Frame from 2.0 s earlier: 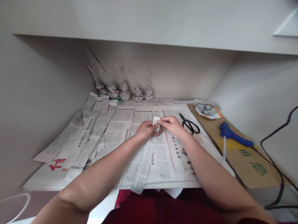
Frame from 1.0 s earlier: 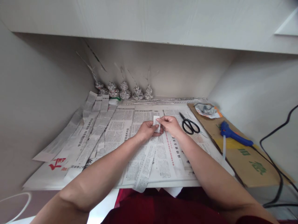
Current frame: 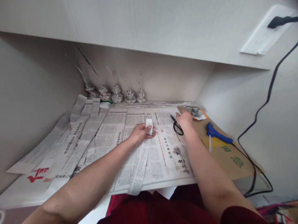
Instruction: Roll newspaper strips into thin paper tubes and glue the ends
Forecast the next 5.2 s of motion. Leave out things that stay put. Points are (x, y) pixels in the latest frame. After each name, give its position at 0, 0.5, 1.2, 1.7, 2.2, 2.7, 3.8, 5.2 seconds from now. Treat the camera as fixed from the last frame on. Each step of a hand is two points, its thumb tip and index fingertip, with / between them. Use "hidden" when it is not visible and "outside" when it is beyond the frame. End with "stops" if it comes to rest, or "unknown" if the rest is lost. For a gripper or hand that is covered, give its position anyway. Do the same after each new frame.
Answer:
right hand: (177, 112)/(181, 110) (194, 114)/(192, 114) (152, 123)/(151, 125) (152, 123)/(153, 127) (152, 123)/(152, 126) (154, 122)/(154, 125) (152, 124)/(153, 127) (152, 123)/(154, 127)

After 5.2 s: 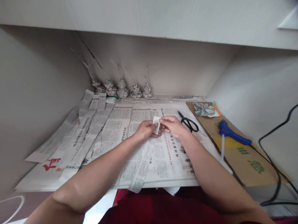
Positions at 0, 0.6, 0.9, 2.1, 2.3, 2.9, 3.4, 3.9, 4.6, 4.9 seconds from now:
left hand: (161, 123)/(162, 127) (162, 129)/(162, 128) (162, 130)/(163, 129) (163, 125)/(162, 129) (163, 126)/(162, 129) (165, 127)/(165, 131) (164, 127)/(165, 131) (164, 127)/(166, 131) (166, 130)/(166, 133) (166, 129)/(166, 134)

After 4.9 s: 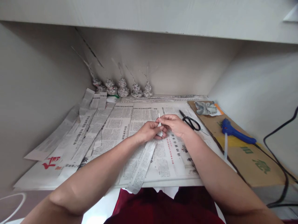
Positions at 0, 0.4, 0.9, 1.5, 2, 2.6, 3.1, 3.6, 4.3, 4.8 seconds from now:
newspaper strip: (149, 150) (149, 149) (150, 149) (150, 149) (151, 147) (152, 147) (152, 146) (153, 146) (153, 144) (152, 143)
right hand: (159, 119)/(158, 122) (159, 118)/(157, 121) (160, 119)/(160, 122) (161, 118)/(159, 122) (160, 118)/(158, 121) (160, 117)/(158, 121) (160, 120)/(157, 122) (161, 119)/(158, 122) (171, 107)/(168, 109) (207, 111)/(204, 111)

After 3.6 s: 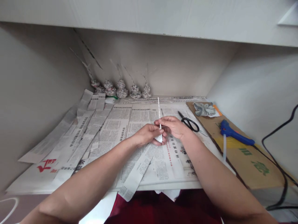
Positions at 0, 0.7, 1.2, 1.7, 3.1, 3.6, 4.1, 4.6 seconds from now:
right hand: (160, 120)/(156, 124) (170, 108)/(167, 111) (205, 112)/(203, 112) (191, 111)/(197, 110) (156, 121)/(154, 123) (159, 120)/(160, 123) (158, 119)/(156, 122) (159, 119)/(159, 120)

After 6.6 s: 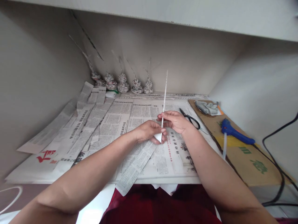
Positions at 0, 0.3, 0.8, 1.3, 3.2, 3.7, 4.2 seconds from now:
right hand: (162, 114)/(160, 116) (161, 115)/(159, 117) (162, 114)/(161, 116) (159, 113)/(159, 119) (205, 104)/(205, 106) (166, 105)/(162, 107) (164, 113)/(162, 114)

